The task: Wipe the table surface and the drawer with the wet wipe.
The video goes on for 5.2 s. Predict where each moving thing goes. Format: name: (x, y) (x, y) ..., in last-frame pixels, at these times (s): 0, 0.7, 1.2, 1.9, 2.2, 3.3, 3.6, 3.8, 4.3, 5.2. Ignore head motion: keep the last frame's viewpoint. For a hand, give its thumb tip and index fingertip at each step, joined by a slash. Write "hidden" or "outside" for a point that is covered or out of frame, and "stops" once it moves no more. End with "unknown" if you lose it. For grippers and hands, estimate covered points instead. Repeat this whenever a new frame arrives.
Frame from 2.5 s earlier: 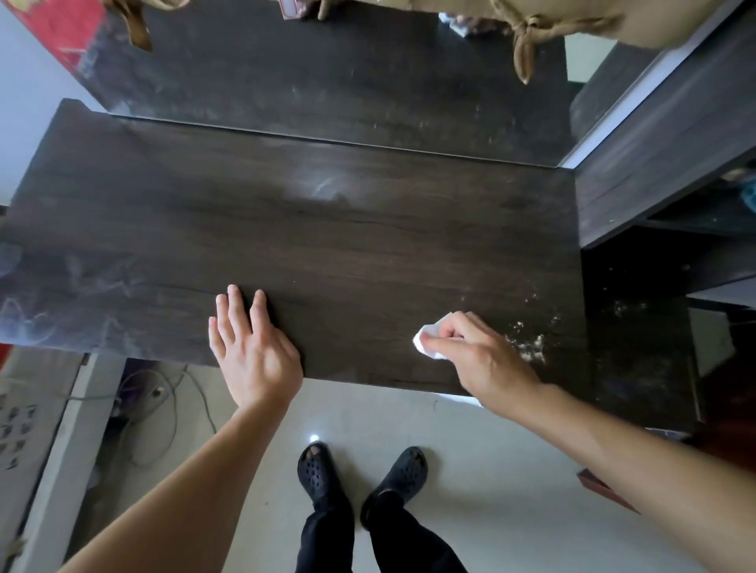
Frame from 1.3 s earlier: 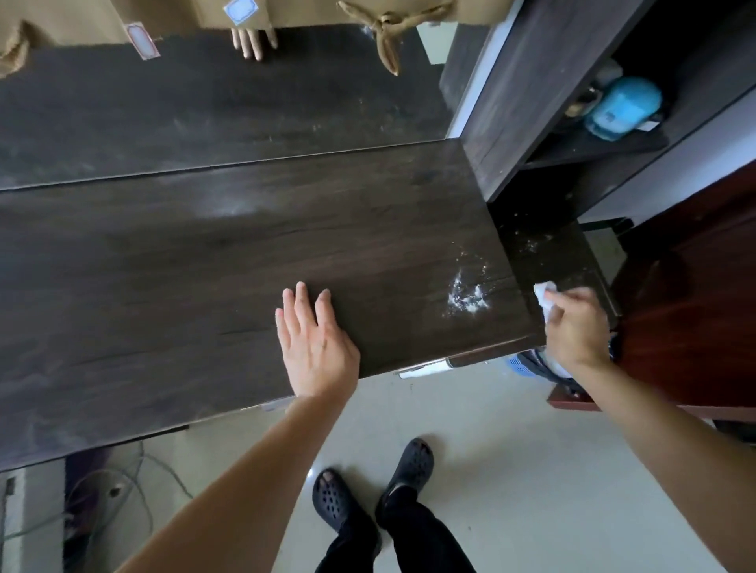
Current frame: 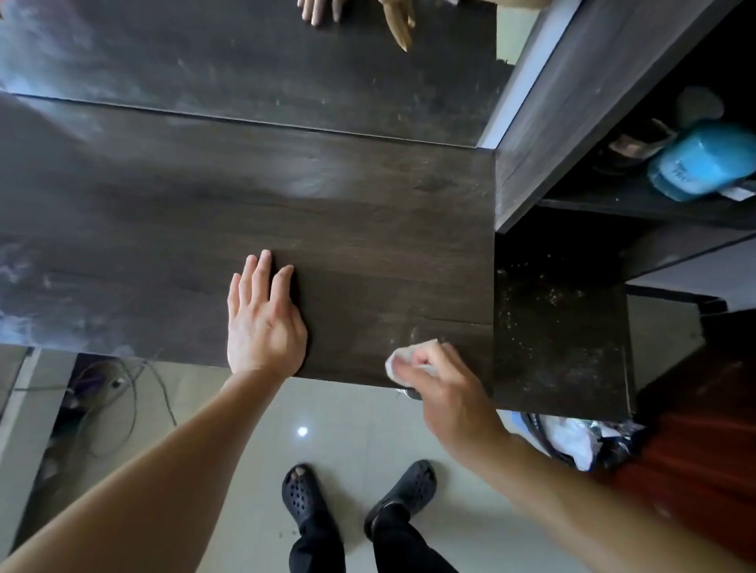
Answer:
white wet wipe: (405, 364) (460, 254) (467, 164) (377, 164) (452, 165) (453, 345) (454, 238) (418, 214) (477, 383) (591, 387)
left hand: (281, 301)/(281, 271) (280, 302)/(282, 272) (281, 300)/(282, 272) (282, 301)/(282, 271) (282, 300)/(282, 272) (282, 304)/(281, 273) (282, 301)/(284, 273) (277, 298)/(285, 273) (287, 315)/(297, 287) (482, 321)/(469, 293)
right hand: (402, 383)/(389, 380) (458, 268)/(449, 268) (467, 203)/(457, 185) (374, 185)/(363, 163) (467, 180)/(459, 168) (445, 378)/(434, 358) (455, 261)/(448, 244) (423, 241)/(412, 218) (450, 404)/(455, 404) (599, 411)/(582, 394)

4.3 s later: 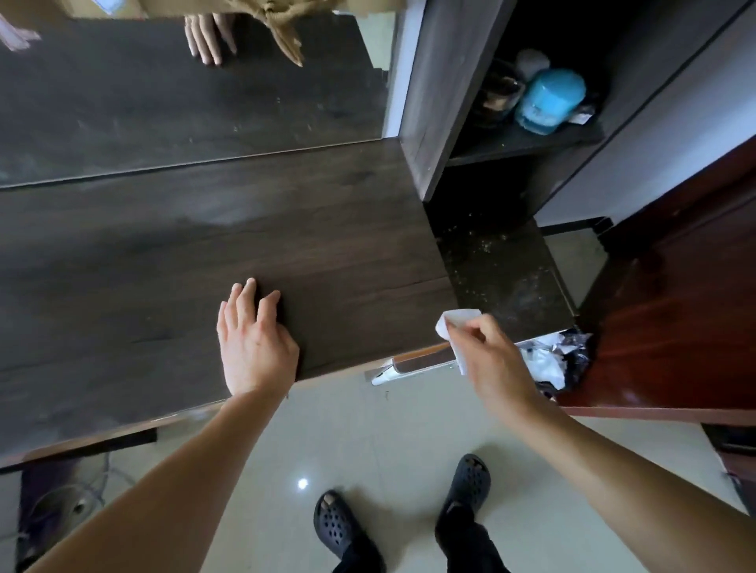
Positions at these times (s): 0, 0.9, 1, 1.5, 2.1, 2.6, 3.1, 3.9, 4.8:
white wet wipe: (456, 326) (542, 309) (540, 309) (527, 296) (545, 247) (537, 226) (494, 187) (477, 260) (488, 274)
left hand: (270, 327)/(270, 301) (441, 275)/(423, 257) (443, 275)/(424, 256) (445, 272)/(424, 254) (442, 274)/(423, 256) stops
right hand: (440, 353)/(445, 351) (554, 326)/(537, 317) (555, 327)/(540, 321) (540, 312)/(522, 303) (538, 264)/(530, 255) (540, 236)/(530, 228) (500, 210)/(485, 190) (484, 271)/(474, 264) (488, 289)/(486, 288)

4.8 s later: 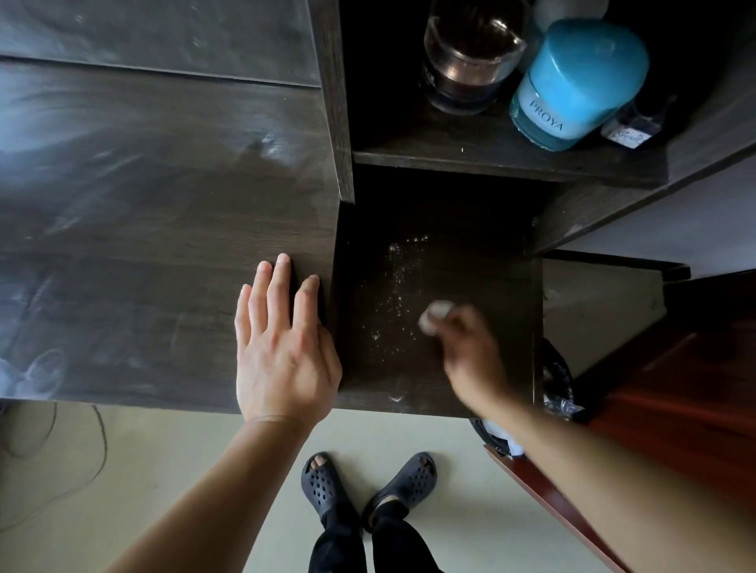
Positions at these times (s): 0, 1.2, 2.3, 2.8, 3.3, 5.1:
white wet wipe: (436, 315) (378, 284) (409, 337) (445, 310) (432, 368) (369, 256)
left hand: (312, 323)/(303, 283) (315, 325)/(305, 280) (314, 323)/(303, 279) (312, 320)/(303, 280) (312, 321)/(304, 279) (237, 329)/(227, 289)
right hand: (426, 335)/(426, 333) (388, 291)/(372, 287) (426, 346)/(401, 339) (459, 353)/(428, 320) (434, 377)/(430, 372) (389, 276)/(374, 256)

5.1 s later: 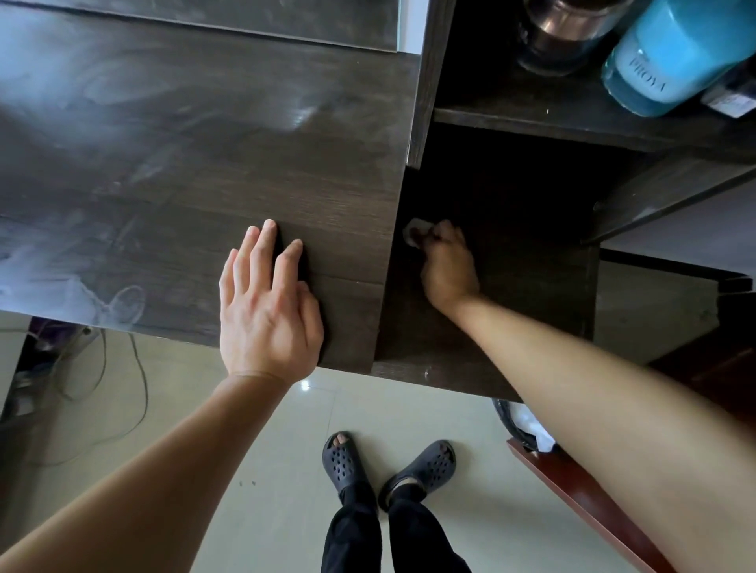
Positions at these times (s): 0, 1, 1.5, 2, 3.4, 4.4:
white wet wipe: (418, 233) (506, 321) (509, 367) (415, 315) (543, 427) hidden
left hand: (299, 283)/(290, 246) (301, 284)/(290, 246) (297, 286)/(288, 246) (299, 290)/(293, 247) (588, 351)/(586, 328) (554, 400)/(557, 381)
right hand: (436, 255)/(422, 233) (511, 350)/(499, 329) (518, 395)/(503, 369) (415, 345)/(405, 313) (552, 433)/(540, 419) (557, 482)/(559, 461)

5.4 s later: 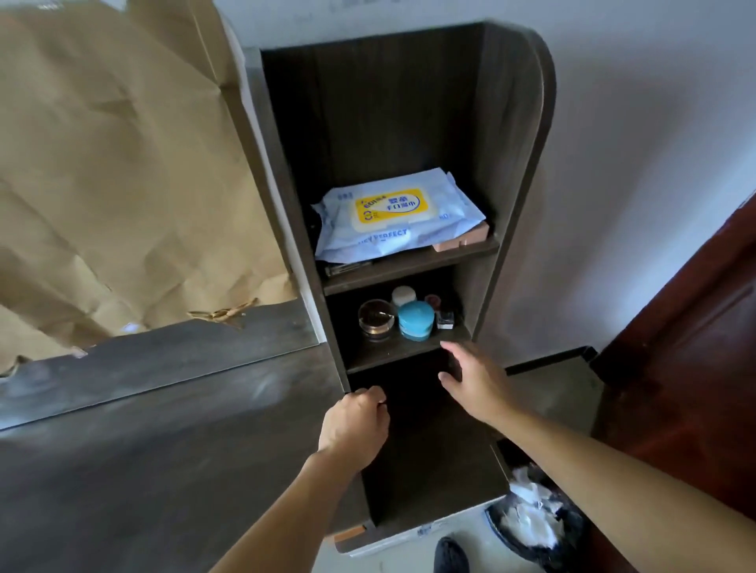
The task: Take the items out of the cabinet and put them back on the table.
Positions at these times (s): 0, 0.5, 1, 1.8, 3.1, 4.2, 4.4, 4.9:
blue Proya jar: (416, 319) (411, 322) (446, 352) (321, 450) (19, 447) (16, 436) stops
clear jar with rose-gold lid: (377, 318) (377, 318) (381, 328) (206, 495) outside outside stops
left hand: (381, 399)/(385, 389) (375, 352)/(376, 343) (396, 330)/(381, 306) (219, 517)/(204, 480) outside (65, 503)/(61, 497) (145, 533)/(148, 530) (317, 450)/(326, 441)
right hand: (441, 377)/(444, 345) (418, 340)/(409, 311) (442, 367)/(444, 333) (312, 481)/(305, 437) (5, 464)/(5, 435) (141, 496)/(158, 481) (223, 528)/(237, 512) (388, 473)/(400, 455)

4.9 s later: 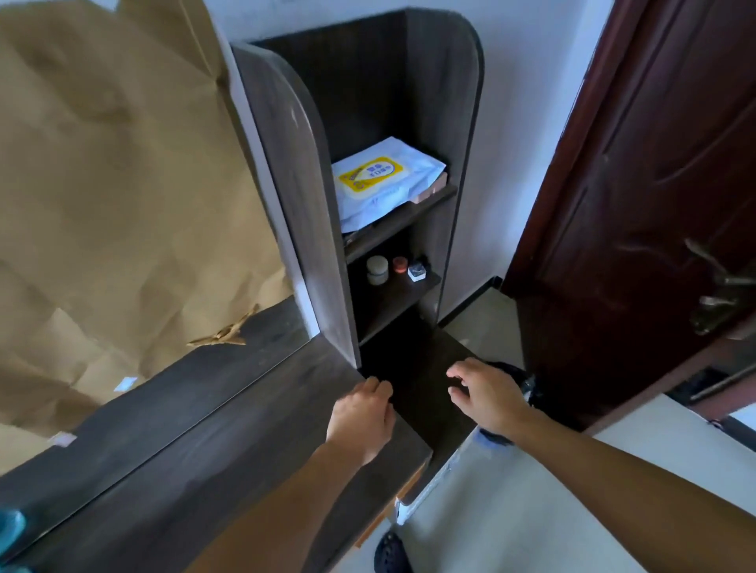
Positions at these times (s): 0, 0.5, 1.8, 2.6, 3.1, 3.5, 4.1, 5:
small white jar: (377, 269) (377, 269) (405, 285) outside outside outside outside outside
small dark square bottle: (417, 271) (417, 271) (461, 290) (286, 530) outside outside outside outside
left hand: (390, 397)/(389, 390) (403, 324)/(401, 319) (412, 302)/(394, 286) outside outside outside outside (275, 525)/(277, 511)
right hand: (449, 389)/(449, 374) (430, 291)/(423, 266) (464, 300)/(451, 291) (294, 528)/(262, 514) outside outside outside (368, 478)/(363, 457)

